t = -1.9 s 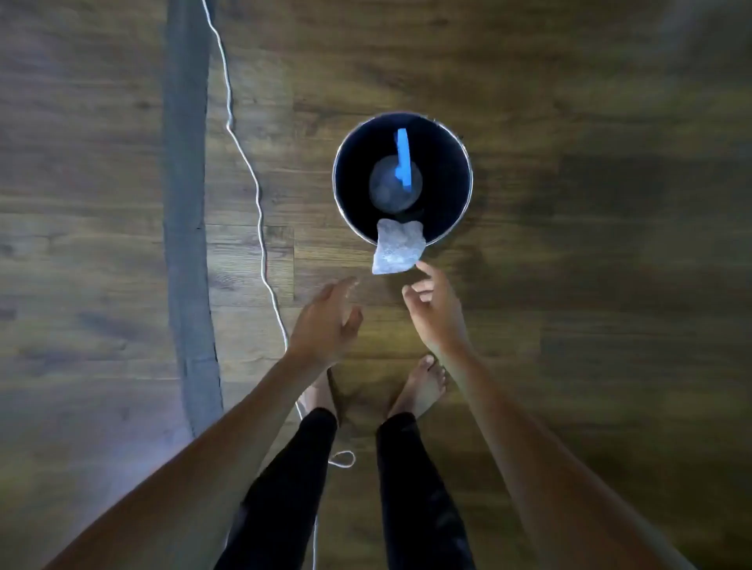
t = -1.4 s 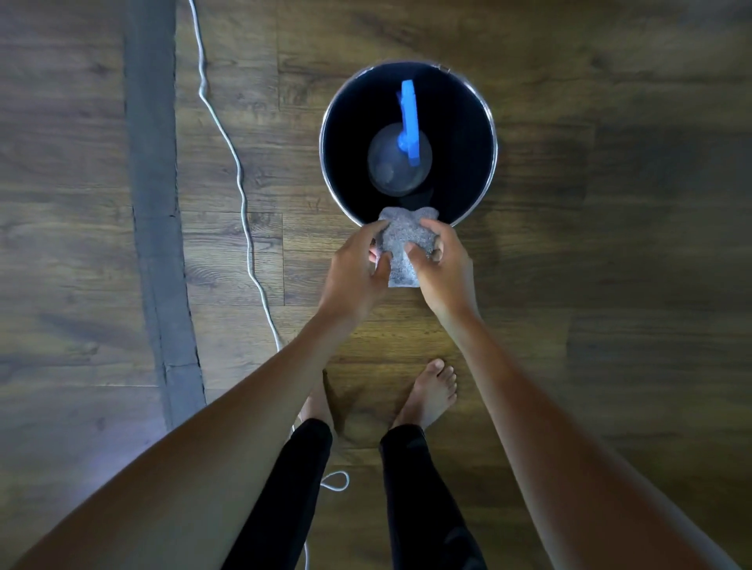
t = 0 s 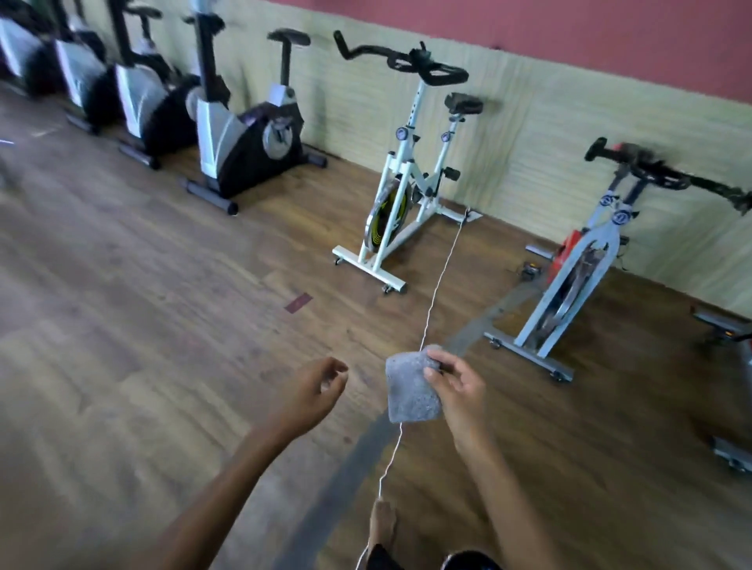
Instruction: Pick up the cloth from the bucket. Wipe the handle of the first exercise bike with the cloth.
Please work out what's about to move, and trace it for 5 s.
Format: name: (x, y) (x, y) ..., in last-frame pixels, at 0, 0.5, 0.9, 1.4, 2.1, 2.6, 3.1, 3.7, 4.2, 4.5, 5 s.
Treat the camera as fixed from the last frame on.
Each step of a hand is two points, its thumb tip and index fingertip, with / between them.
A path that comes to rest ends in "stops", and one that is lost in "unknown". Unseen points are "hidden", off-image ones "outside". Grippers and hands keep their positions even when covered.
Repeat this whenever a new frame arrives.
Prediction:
small grey cloth: (412, 385) (383, 228) (328, 138) (322, 55) (341, 41) (336, 31) (340, 21) (339, 30) (343, 29) (343, 25) (348, 48)
left hand: (349, 372)/(344, 375) (328, 230)/(327, 232) (278, 148)/(278, 151) (285, 69)/(286, 76) (336, 38)/(344, 45) (346, 45)/(357, 61) (349, 50)/(355, 62) (346, 51)/(355, 59) stops
right hand: (425, 373)/(425, 357) (390, 226)/(387, 212) (335, 137)/(330, 124) (328, 49)/(325, 39) (349, 39)/(346, 28) (331, 29)/(345, 30) (338, 20)/(344, 23) (340, 30)/(343, 31) (345, 24)/(342, 36) (345, 16)/(345, 30) (344, 54)/(350, 51)

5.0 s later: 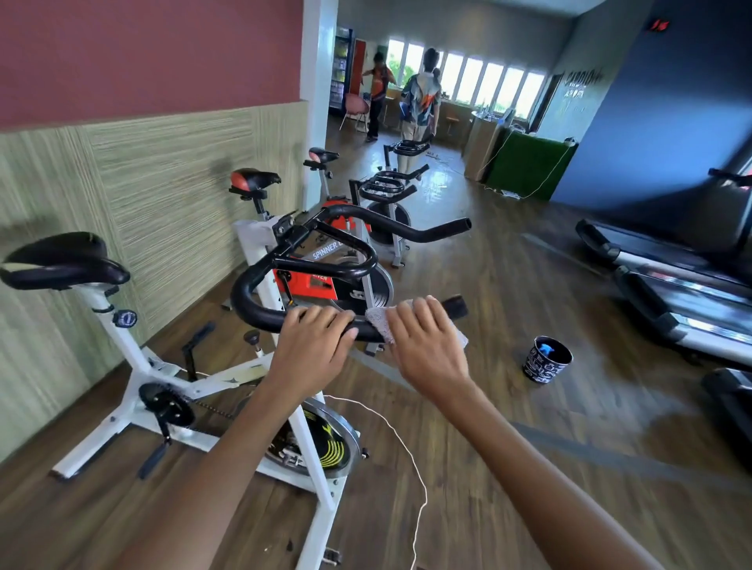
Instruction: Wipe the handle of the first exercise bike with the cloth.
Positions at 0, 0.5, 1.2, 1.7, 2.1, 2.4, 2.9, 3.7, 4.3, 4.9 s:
small grey cloth: (385, 321) (419, 307) (389, 322) (393, 317) (439, 313) (444, 329) (470, 319) (379, 327) (393, 318) (360, 341)
left hand: (350, 326)/(344, 318) (350, 325)/(345, 320) (350, 327)/(346, 317) (354, 339)/(354, 314) (352, 335)/(351, 313) (349, 336)/(349, 309) (348, 335)/(350, 309) (341, 336)/(333, 301) (313, 339)/(307, 301) (352, 337)/(343, 314)
right hand: (398, 333)/(402, 315) (441, 310)/(438, 298) (397, 316)/(408, 317) (393, 331)/(400, 308) (431, 332)/(461, 306) (422, 339)/(460, 321) (448, 328)/(488, 316) (372, 342)/(378, 317) (392, 332)/(403, 309) (376, 349)/(373, 328)

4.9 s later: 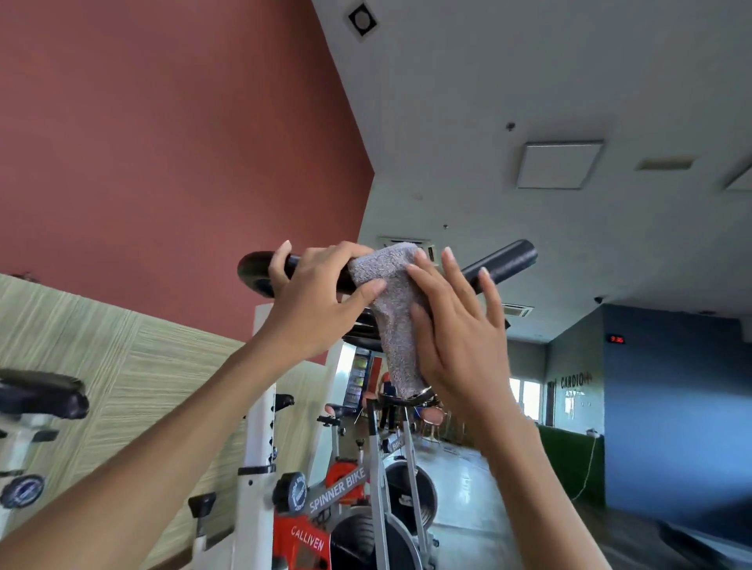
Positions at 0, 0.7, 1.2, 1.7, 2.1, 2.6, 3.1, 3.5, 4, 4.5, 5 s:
small grey cloth: (394, 300) (375, 292) (328, 262) (295, 255) (288, 250) (258, 272) (260, 283) (258, 281) (270, 250) (378, 266) (392, 278)
left hand: (384, 274)/(374, 255) (351, 287)/(366, 252) (350, 283)/(336, 251) (306, 272)/(301, 239) (302, 279)/(294, 245) (254, 276)/(240, 253) (259, 287)/(244, 269) (263, 285)/(238, 273) (299, 275)/(278, 240) (392, 303)/(400, 268) (385, 293)/(394, 269)
right hand: (418, 302)/(413, 263) (429, 290)/(428, 268) (447, 288)/(436, 273) (412, 282)/(413, 280) (421, 278)/(417, 286) (370, 264)/(376, 294) (359, 273)/(375, 290) (356, 270)/(371, 291) (364, 264)/(367, 293) (463, 267)/(459, 281) (453, 264)/(456, 288)

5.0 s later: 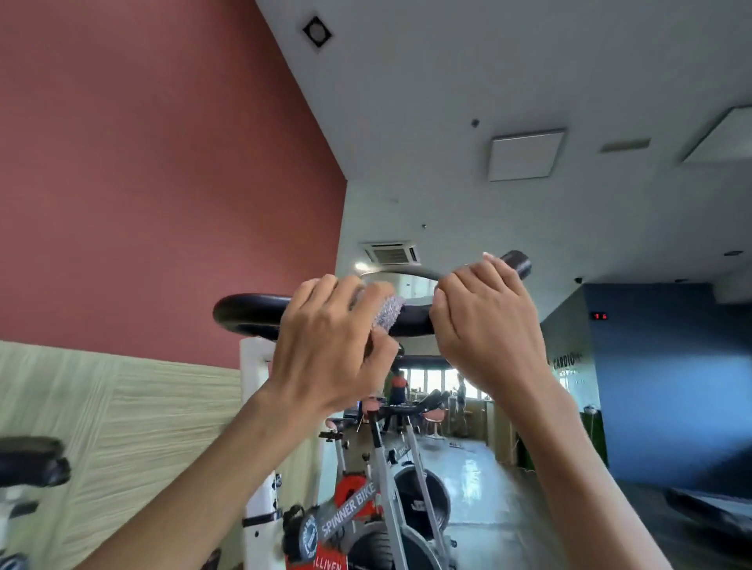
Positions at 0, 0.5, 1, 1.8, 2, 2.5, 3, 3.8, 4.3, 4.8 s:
small grey cloth: (382, 308) (385, 305) (297, 313) (248, 297) (257, 318) (257, 313) (314, 301) (307, 270) (552, 401) outside
left hand: (376, 325)/(383, 297) (377, 319)/(376, 309) (292, 305)/(293, 317) (254, 288)/(255, 307) (262, 300)/(273, 313) (264, 296)/(277, 306) (340, 304)/(341, 318) (330, 260)/(322, 288) (567, 347)/(534, 409) outside
right hand: (444, 285)/(450, 308) (447, 290)/(450, 307) (440, 280)/(452, 303) (405, 297)/(419, 325) (403, 294)/(416, 324) (403, 293)/(413, 324) (433, 291)/(450, 322) (430, 285)/(434, 306) (685, 403)/(736, 448) outside

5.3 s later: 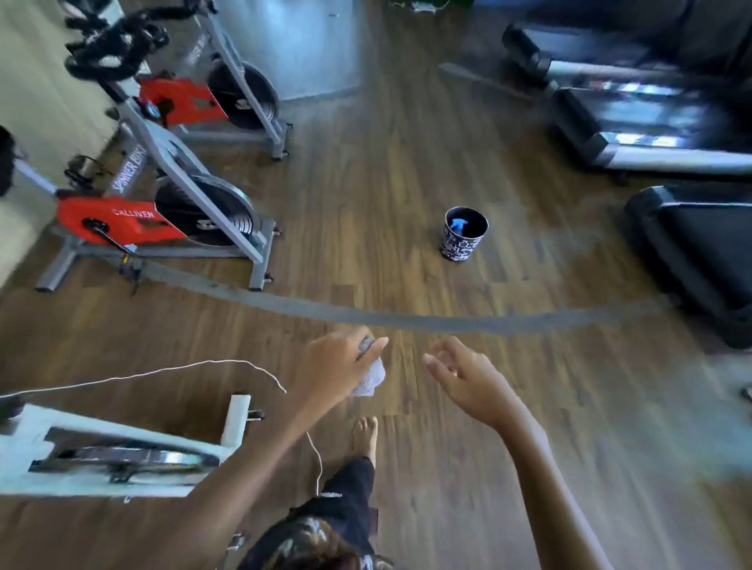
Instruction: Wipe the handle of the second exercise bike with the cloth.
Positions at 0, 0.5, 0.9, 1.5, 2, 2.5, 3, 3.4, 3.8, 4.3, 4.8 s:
small grey cloth: (369, 368) (327, 207) (277, 178) (125, 212) (11, 117) outside outside outside outside outside hidden
left hand: (384, 336)/(360, 354) (328, 177)/(316, 201) (265, 156)/(261, 178) (80, 199)/(95, 222) outside outside (9, 140)/outside outside outside outside outside
right hand: (426, 356)/(431, 357) (363, 180)/(363, 188) (287, 142)/(279, 146) (119, 161)/(111, 177) outside outside outside outside outside outside outside

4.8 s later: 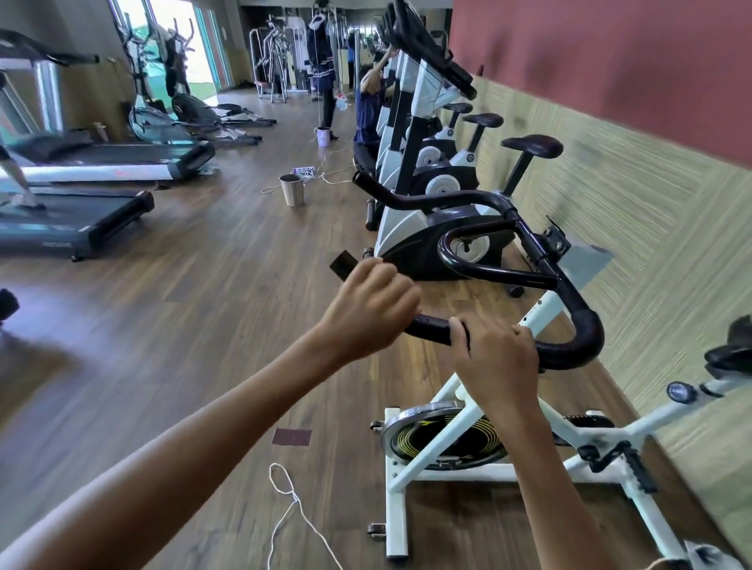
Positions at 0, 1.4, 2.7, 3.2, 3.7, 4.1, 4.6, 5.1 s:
small grey cloth: hidden (381, 273) (349, 315) (390, 323) (361, 299) (351, 290) (406, 309) (422, 312)
left hand: (416, 291)/(407, 293) (415, 312)/(407, 307) (381, 322)/(335, 308) (414, 340)/(411, 335) (383, 312)/(361, 288) (375, 305)/(361, 279) (428, 342)/(436, 314) (455, 336)/(458, 324)
right hand: (461, 318)/(459, 333) (471, 313)/(467, 338) (457, 344)/(467, 324) (457, 343)/(471, 320) (457, 342)/(471, 322) (456, 342)/(467, 335) (519, 339)/(514, 354) (515, 345)/(512, 353)

